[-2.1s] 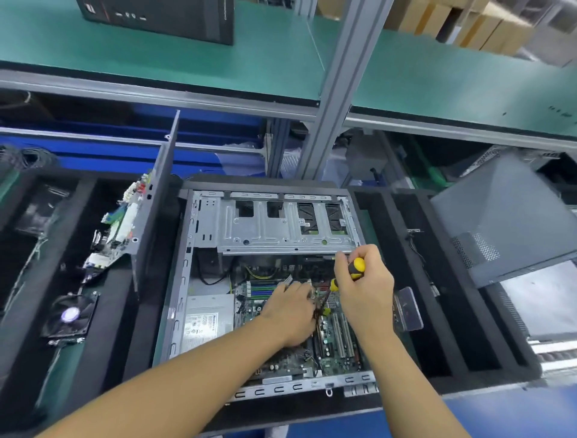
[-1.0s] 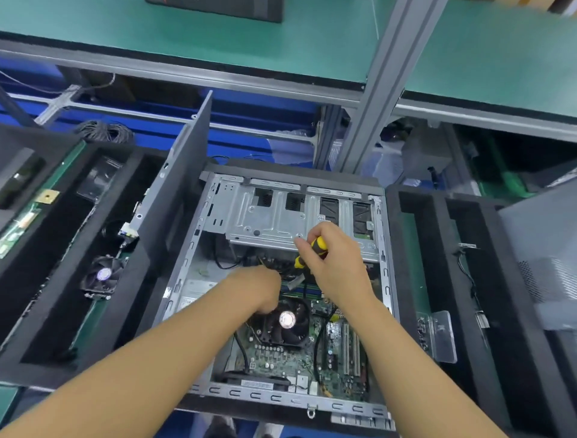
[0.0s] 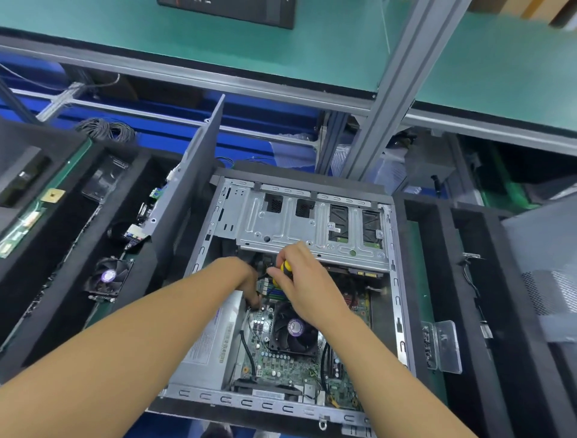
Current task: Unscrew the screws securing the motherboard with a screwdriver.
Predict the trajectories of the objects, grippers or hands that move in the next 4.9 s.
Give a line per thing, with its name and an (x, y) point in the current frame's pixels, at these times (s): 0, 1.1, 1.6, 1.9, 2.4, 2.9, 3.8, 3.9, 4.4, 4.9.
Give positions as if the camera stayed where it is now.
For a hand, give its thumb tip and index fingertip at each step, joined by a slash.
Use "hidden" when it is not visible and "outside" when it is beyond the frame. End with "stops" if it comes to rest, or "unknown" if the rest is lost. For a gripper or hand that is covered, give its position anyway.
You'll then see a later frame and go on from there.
yellow and black screwdriver: (285, 269) (271, 275) hidden hidden hidden hidden (262, 282) (263, 265) (266, 276) (264, 268)
left hand: (261, 305)/(248, 283) (253, 299)/(249, 294) (258, 295)/(257, 290) (261, 296)/(257, 289) (260, 289)/(259, 283) (250, 278)/(251, 277) (261, 291)/(263, 280) (261, 292)/(263, 279) (261, 289)/(260, 279) (263, 290)/(263, 273)
right hand: (269, 267)/(279, 267) (260, 272)/(269, 273) (260, 271)/(268, 271) (260, 270)/(269, 271) (252, 266)/(271, 268) (246, 274)/(258, 265) (255, 260)/(267, 257) (260, 264)/(265, 251) (260, 277)/(254, 271) (261, 264)/(265, 252)

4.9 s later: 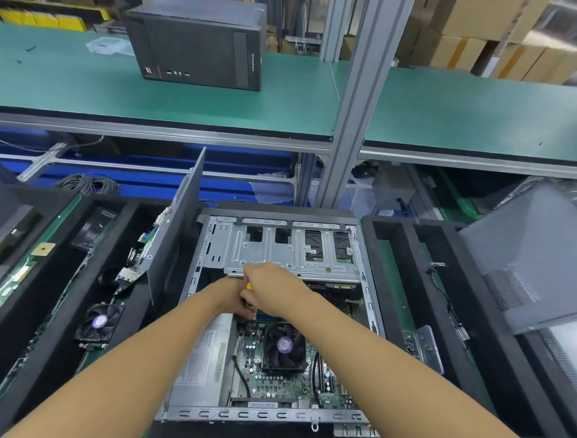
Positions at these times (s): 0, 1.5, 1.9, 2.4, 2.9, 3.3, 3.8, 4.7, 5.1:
yellow and black screwdriver: (250, 291) (252, 296) (252, 295) (253, 303) (251, 302) (251, 308) (250, 309) (253, 300) (254, 302)
right hand: (247, 288)/(250, 277) (246, 288)/(252, 279) (245, 288)/(252, 279) (236, 295)/(255, 284) (249, 297)/(246, 287) (237, 292)/(250, 284) (238, 296)/(246, 287) (240, 278)/(260, 277) (244, 283)/(253, 278)

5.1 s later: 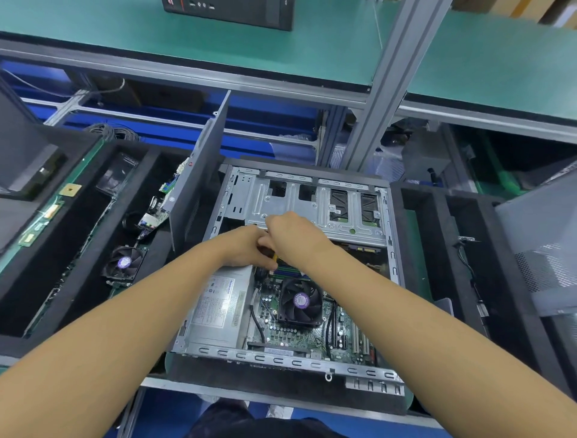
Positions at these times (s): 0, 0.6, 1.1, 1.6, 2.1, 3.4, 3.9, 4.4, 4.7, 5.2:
yellow and black screwdriver: (274, 256) (273, 257) (273, 252) (273, 242) stops
left hand: (275, 267)/(274, 258) (274, 271)/(272, 260) (274, 260)/(263, 257) stops
right hand: (265, 236)/(274, 232) (262, 240)/(273, 237) (260, 238)/(278, 229) (261, 239)/(274, 228) (263, 242)/(271, 228) (266, 239)/(270, 233) (265, 239)/(271, 232) (265, 237)/(274, 232) (260, 243)/(266, 231) (270, 246)/(267, 233)

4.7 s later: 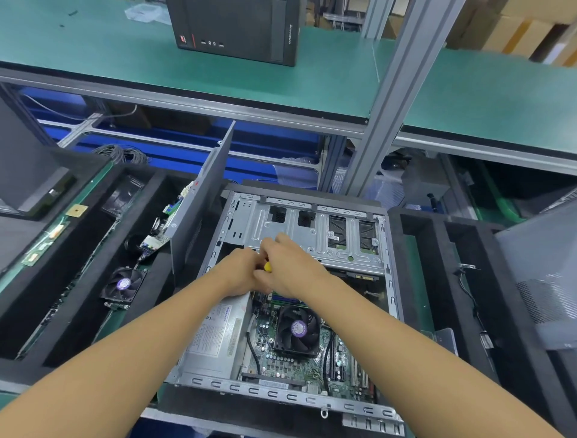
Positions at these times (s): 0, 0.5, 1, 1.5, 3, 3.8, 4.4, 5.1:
left hand: (268, 290)/(263, 283) (268, 290)/(265, 282) (265, 290)/(264, 284) (268, 289)/(269, 283) (274, 293)/(270, 288) (264, 291)/(267, 281) (268, 288)/(261, 284) (253, 299)/(251, 295)
right hand: (258, 269)/(265, 257) (269, 273)/(266, 259) (263, 270)/(264, 263) (269, 269)/(263, 261) (269, 266)/(273, 259) (273, 271)/(263, 262) (270, 270)/(263, 266) (279, 270)/(268, 267)

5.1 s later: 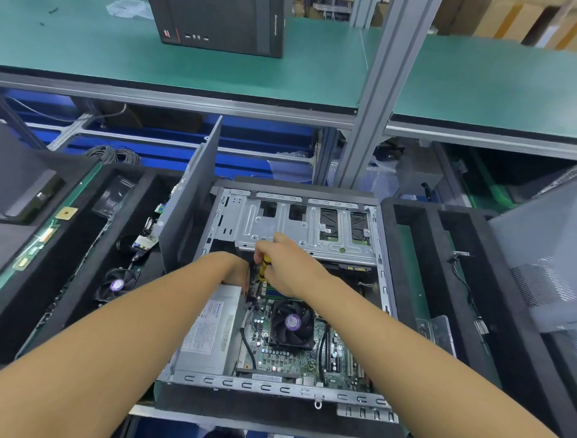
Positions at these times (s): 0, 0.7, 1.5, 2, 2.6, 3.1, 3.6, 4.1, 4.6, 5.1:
yellow and black screwdriver: (263, 267) (278, 264) (289, 259) (430, 227) (560, 354) (537, 306) (376, 245) (273, 283) (264, 327) (246, 337)
left hand: (246, 295)/(245, 290) (262, 300)/(257, 292) (266, 291)/(268, 289) (387, 253)/(393, 259) (427, 324)/(437, 334) (452, 282)/(453, 295) (355, 242)/(345, 254) (254, 326)/(261, 318) (258, 314)/(257, 314) (262, 314)/(267, 319)
right hand: (270, 264)/(258, 262) (284, 259)/(272, 254) (284, 241)/(292, 245) (453, 197)/(452, 206) (566, 322)/(556, 330) (554, 278)/(543, 290) (394, 195)/(383, 218) (258, 244)/(264, 257) (258, 329)/(259, 321) (245, 340)/(246, 338)

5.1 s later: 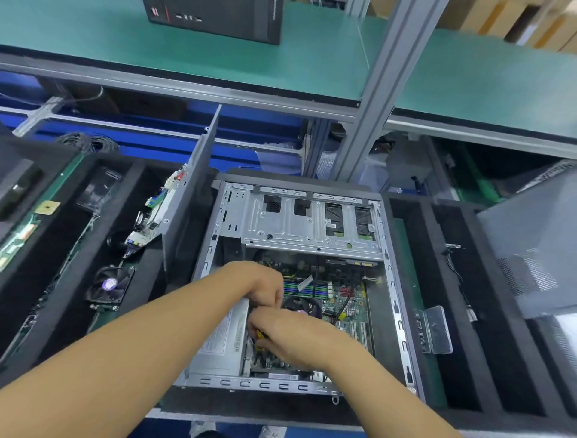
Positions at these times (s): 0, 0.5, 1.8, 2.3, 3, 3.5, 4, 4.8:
left hand: (270, 311)/(274, 316) (277, 305)/(290, 309) (257, 354)/(256, 333) (260, 348)/(269, 332) (257, 357)/(270, 324) (253, 338)/(265, 330) (264, 350)/(277, 323) (260, 342)/(266, 320)
right hand: (258, 338)/(259, 337) (249, 339)/(249, 325) (264, 348)/(254, 337) (250, 331)/(261, 320) (252, 322)/(260, 314) (255, 332)/(255, 329) (258, 321)/(264, 308) (270, 329)/(259, 320)

